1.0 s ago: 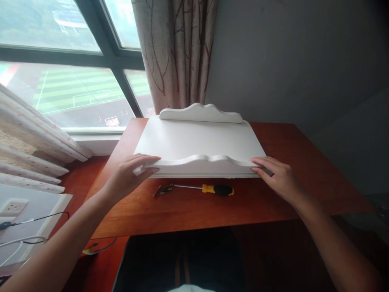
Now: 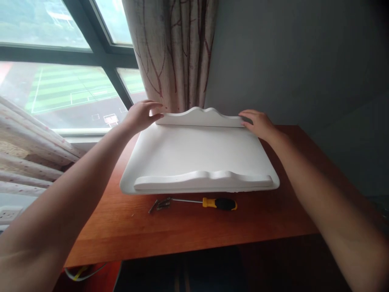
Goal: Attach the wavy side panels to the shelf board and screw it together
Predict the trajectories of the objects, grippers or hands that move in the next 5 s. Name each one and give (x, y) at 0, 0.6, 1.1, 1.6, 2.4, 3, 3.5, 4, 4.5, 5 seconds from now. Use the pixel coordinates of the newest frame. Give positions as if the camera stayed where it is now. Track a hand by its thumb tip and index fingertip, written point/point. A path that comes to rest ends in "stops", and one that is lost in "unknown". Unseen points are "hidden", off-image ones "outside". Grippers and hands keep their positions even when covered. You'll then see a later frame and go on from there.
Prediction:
white shelf board with casters: (199, 152) (199, 152) (199, 152) (199, 152) (194, 148) (190, 144) (192, 152) (194, 146) (198, 144) (198, 144)
left hand: (164, 116)/(163, 108) (165, 116)/(165, 115) (139, 132)/(144, 124) (134, 148)/(143, 139) unknown
right hand: (242, 122)/(236, 117) (241, 120)/(235, 118) (263, 140)/(257, 132) (260, 151)/(255, 140) unknown

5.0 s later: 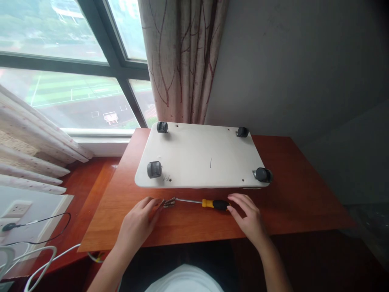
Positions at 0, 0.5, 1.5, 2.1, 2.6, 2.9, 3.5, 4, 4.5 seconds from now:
yellow and black screwdriver: (207, 204) (208, 203) (218, 202) (240, 204) (313, 188) (310, 173) (300, 171) (285, 170) (273, 170)
metal screw: hidden hidden hidden hidden (234, 183) (243, 176) (246, 176) stops
left hand: (160, 207)/(160, 205) (160, 202)/(161, 202) (182, 199)/(183, 194) (193, 198)/(197, 199) (235, 185)/(241, 184) (242, 176)/(247, 177) (244, 177)/(250, 179) (219, 195)/(226, 188) (202, 206)/(210, 189)
right hand: (233, 206)/(228, 199) (220, 207)/(217, 199) (233, 203)/(228, 198) (258, 206)/(252, 201) (343, 190)/(350, 184) (339, 167)/(354, 156) (321, 165)/(335, 151) (300, 165)/(309, 151) (284, 165)/(284, 158)

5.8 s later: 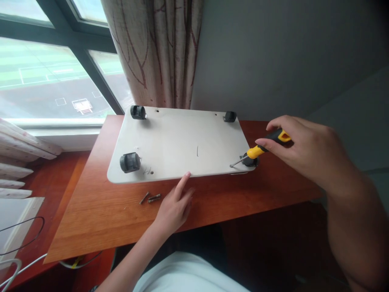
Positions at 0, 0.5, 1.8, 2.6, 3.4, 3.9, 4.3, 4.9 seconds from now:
left hand: (187, 199)/(193, 191) (187, 199)/(193, 192) (187, 197)/(195, 180) (187, 199)/(195, 183) (179, 206)/(189, 196) (142, 199)/(141, 195) (144, 195)/(146, 196) (163, 198)/(163, 196)
right hand: (265, 143)/(265, 132) (262, 142)/(259, 131) (264, 144)/(265, 130) (270, 147)/(263, 133) (272, 150)/(263, 140) (266, 143)/(270, 134) (273, 154)/(262, 141) (276, 145)/(275, 136)

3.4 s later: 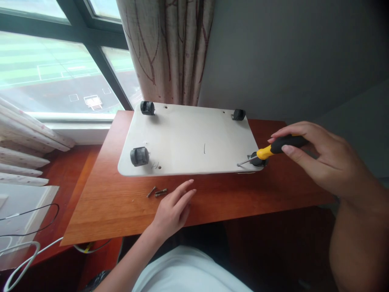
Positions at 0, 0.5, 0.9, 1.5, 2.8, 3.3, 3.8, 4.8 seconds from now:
yellow and black screwdriver: (265, 152) (267, 152) (267, 154) (270, 153) (260, 164) (267, 82) (245, 84) (240, 85)
metal screw: (151, 192) (151, 192) hidden hidden (205, 183) (230, 110) (227, 109) (225, 110)
left hand: (184, 201)/(195, 192) (149, 192)/(149, 189) (152, 188)/(153, 190) (169, 192)/(170, 190) (204, 183)/(208, 183) (227, 111)/(230, 112) (225, 109)/(227, 109) (190, 183)/(200, 172)
right hand: (285, 148)/(276, 138) (279, 141)/(283, 132) (286, 153)/(275, 139) (290, 144)/(290, 134) (287, 156)/(294, 140) (282, 68)/(288, 45) (248, 74)/(247, 64) (244, 74)/(243, 68)

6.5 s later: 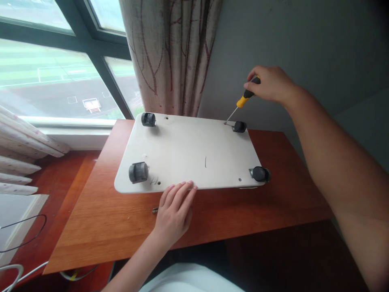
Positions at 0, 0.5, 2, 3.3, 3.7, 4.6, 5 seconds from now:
right hand: (245, 87)/(249, 84) (245, 86)/(251, 82) (244, 88)/(249, 83) (243, 90)/(244, 78) (247, 91)/(249, 82) (245, 93)/(242, 81) (236, 92)/(247, 83)

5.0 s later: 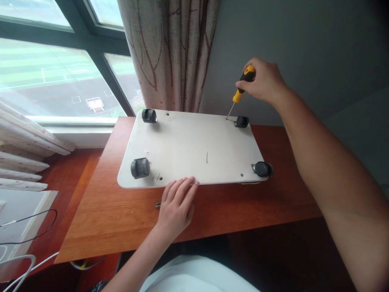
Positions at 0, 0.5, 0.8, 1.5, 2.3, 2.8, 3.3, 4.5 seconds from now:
yellow and black screwdriver: (238, 96) (242, 96) (242, 96) (248, 91) (224, 185) (220, 192) (217, 190) (215, 190)
metal screw: (158, 207) (158, 207) (158, 207) (158, 207) (159, 206) (160, 206) (160, 206) (159, 193)
left hand: (189, 197)/(199, 184) (189, 198)/(199, 184) (189, 197)/(199, 184) (188, 198)/(199, 184) (164, 207)/(167, 203) (156, 210)/(158, 206) (157, 209)/(158, 208) (154, 201)/(159, 198)
right hand: (237, 85)/(249, 76) (245, 82)/(254, 73) (244, 84)/(252, 71) (255, 77)/(264, 64) (245, 175)/(246, 159) (238, 182)/(239, 167) (234, 180)/(235, 166) (232, 182)/(233, 167)

